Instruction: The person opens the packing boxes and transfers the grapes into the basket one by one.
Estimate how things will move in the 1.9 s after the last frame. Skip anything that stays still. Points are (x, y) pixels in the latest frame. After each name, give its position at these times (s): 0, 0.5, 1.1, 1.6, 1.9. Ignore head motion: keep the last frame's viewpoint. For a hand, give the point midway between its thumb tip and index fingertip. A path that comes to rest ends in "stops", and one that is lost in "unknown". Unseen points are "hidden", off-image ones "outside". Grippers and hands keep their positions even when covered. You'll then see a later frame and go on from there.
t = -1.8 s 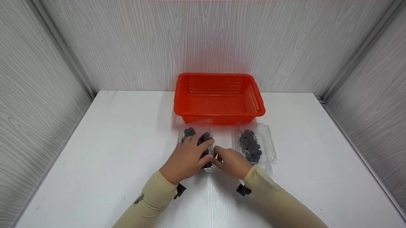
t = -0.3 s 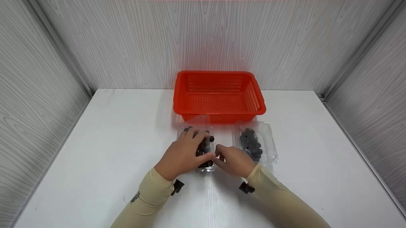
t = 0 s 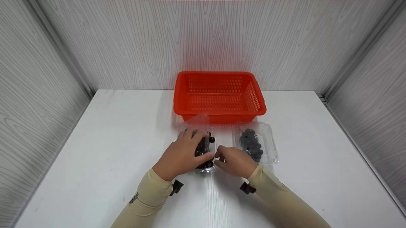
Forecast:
left hand: (208, 141) (208, 140) (202, 136) (191, 135) (182, 132)

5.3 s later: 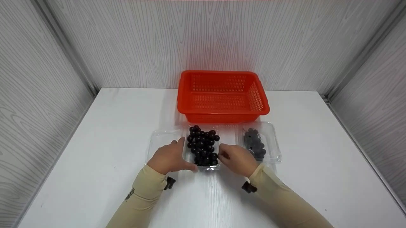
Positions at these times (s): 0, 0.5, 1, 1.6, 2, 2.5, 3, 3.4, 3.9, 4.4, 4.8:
right hand: (218, 154) (219, 154) (219, 154) (213, 143) (203, 143) (200, 146) stops

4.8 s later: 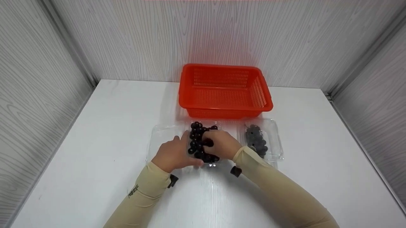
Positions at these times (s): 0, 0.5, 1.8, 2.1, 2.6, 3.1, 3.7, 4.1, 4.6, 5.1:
bunch of dark grapes: (204, 142) (205, 142) (204, 139) (204, 139) (206, 139) (205, 135) (208, 127) (216, 120) (221, 105) (223, 91)
right hand: (201, 143) (203, 143) (204, 138) (204, 137) (207, 135) (209, 132) (215, 127) (222, 119) (226, 104) (226, 88)

